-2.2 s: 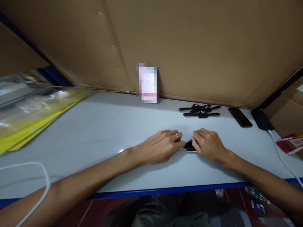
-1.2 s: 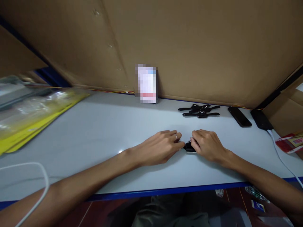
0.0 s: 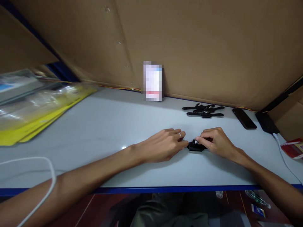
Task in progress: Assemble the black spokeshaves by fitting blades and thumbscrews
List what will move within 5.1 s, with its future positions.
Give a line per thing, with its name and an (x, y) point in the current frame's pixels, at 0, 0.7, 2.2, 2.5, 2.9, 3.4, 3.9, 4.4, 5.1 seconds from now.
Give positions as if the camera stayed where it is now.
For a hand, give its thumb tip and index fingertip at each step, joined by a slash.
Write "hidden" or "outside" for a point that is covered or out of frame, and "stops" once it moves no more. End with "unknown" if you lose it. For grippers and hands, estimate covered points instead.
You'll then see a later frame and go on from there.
left hand: (180, 143)/(179, 148) (180, 144)/(184, 145) (181, 144)/(183, 145) (180, 146)/(183, 145) (182, 146)/(191, 139) (183, 146)/(189, 142) (183, 146)/(187, 142) (184, 147)/(183, 146) (184, 147)/(181, 147)
right hand: (196, 138)/(200, 147) (194, 142)/(202, 152) (196, 138)/(196, 145) (205, 149)/(197, 142) (203, 148)/(198, 148) (204, 147)/(198, 148) (205, 147)/(199, 146) (203, 145)/(199, 149) (203, 142)/(199, 148)

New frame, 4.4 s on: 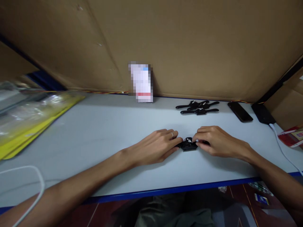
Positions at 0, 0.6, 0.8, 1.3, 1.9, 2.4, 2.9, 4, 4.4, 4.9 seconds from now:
black spokeshave: (189, 145) (189, 145) (189, 145) (189, 145) (189, 145) (188, 145) (188, 145) (187, 145) (184, 137) (175, 127)
left hand: (179, 146)/(179, 145) (179, 146)/(176, 146) (179, 146)/(176, 146) (178, 145)/(176, 147) (178, 146)/(176, 146) (178, 146)/(175, 146) (178, 145)/(175, 146) (176, 145)/(173, 148) (172, 137)/(171, 139) (163, 126)/(163, 126)
right hand: (199, 142)/(195, 147) (198, 140)/(195, 145) (198, 143)/(194, 150) (197, 140)/(189, 143) (196, 139)/(191, 142) (191, 141)/(191, 141) (190, 141)/(193, 141) (188, 139)/(191, 141) (192, 130)/(194, 132) (212, 110)/(212, 113)

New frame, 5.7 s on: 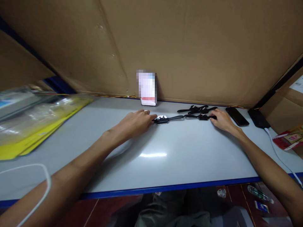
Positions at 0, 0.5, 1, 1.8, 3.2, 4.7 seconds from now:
black spokeshave: (162, 120) (171, 117) (175, 115) stops
black spokeshave: (203, 117) (196, 129) (185, 140) (182, 147) stops
silver thumbscrew: hidden (195, 125) (183, 138) hidden (187, 144) (187, 144)
left hand: (151, 121)/(152, 122) (158, 120)/(160, 117) (181, 144)/(180, 138) (186, 154)/(182, 144) (185, 156)/(185, 144) (184, 155)/(187, 141)
right hand: (211, 119)/(209, 117) (205, 128)/(202, 128) (191, 138)/(189, 139) (190, 142)/(183, 144) (190, 141)/(188, 143) (189, 144)/(186, 144)

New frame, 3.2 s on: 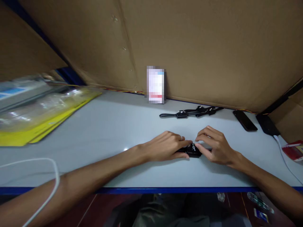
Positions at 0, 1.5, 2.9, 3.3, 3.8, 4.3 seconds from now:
right hand: (197, 143)/(195, 145) (196, 146)/(193, 146) (195, 150)/(192, 151) (196, 146)/(197, 147) (195, 148)/(199, 152) (193, 152)/(195, 154)

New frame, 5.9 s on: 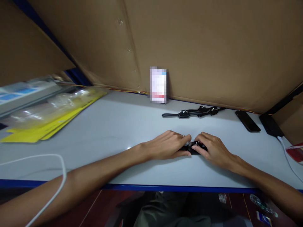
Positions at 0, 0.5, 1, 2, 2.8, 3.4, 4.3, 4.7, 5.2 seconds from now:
black spokeshave: (184, 114) (184, 114) (184, 114) (184, 114) (184, 114) (184, 114) (183, 115) (180, 117) (172, 122)
black spokeshave: (194, 149) (194, 149) (194, 149) (195, 149) (194, 149) (195, 149) (194, 148) (200, 139) (213, 128)
flat steel blade: hidden (197, 144) (204, 131) (205, 131) (205, 132) (209, 129) (212, 120) stops
small black blade cap: hidden (198, 140) (208, 127) (208, 126) (208, 126) (219, 116) stops
silver thumbscrew: (196, 143) (198, 139) (208, 125) (214, 120) hidden hidden (223, 118) stops
left hand: (192, 155)/(186, 144) (191, 155)/(182, 147) (190, 155)/(181, 147) (191, 155)/(182, 147) (190, 154)/(181, 147) (190, 154)/(181, 147) (172, 120)/(176, 114) (167, 120)/(172, 119) (156, 121)/(163, 121)
right hand: (194, 146)/(196, 146) (195, 141)/(198, 142) (204, 127)/(206, 129) (215, 119)/(214, 122) (202, 132)/(200, 131) (207, 129)/(204, 128) (192, 153)/(189, 146) (198, 142)/(196, 137) (213, 130)/(207, 123)

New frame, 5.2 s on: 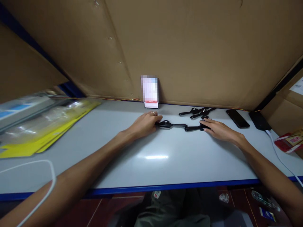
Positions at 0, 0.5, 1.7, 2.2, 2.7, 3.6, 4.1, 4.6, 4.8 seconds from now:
black spokeshave: (165, 125) (172, 136) (184, 152) stops
left hand: (150, 126)/(156, 125) (159, 133)/(165, 134) (187, 158)/(180, 149) (187, 160)/(180, 149) (186, 159)/(181, 149) (185, 159)/(183, 148) (185, 157)/(184, 149) (185, 156)/(182, 150) (184, 156)/(184, 147)
right hand: (206, 129)/(199, 123) (209, 126)/(205, 122) (189, 147)/(182, 148) (189, 146)/(184, 150) (190, 146)/(182, 148) (186, 148)/(184, 149) (187, 149)/(187, 152) (187, 150)/(186, 155) (186, 149)/(186, 152)

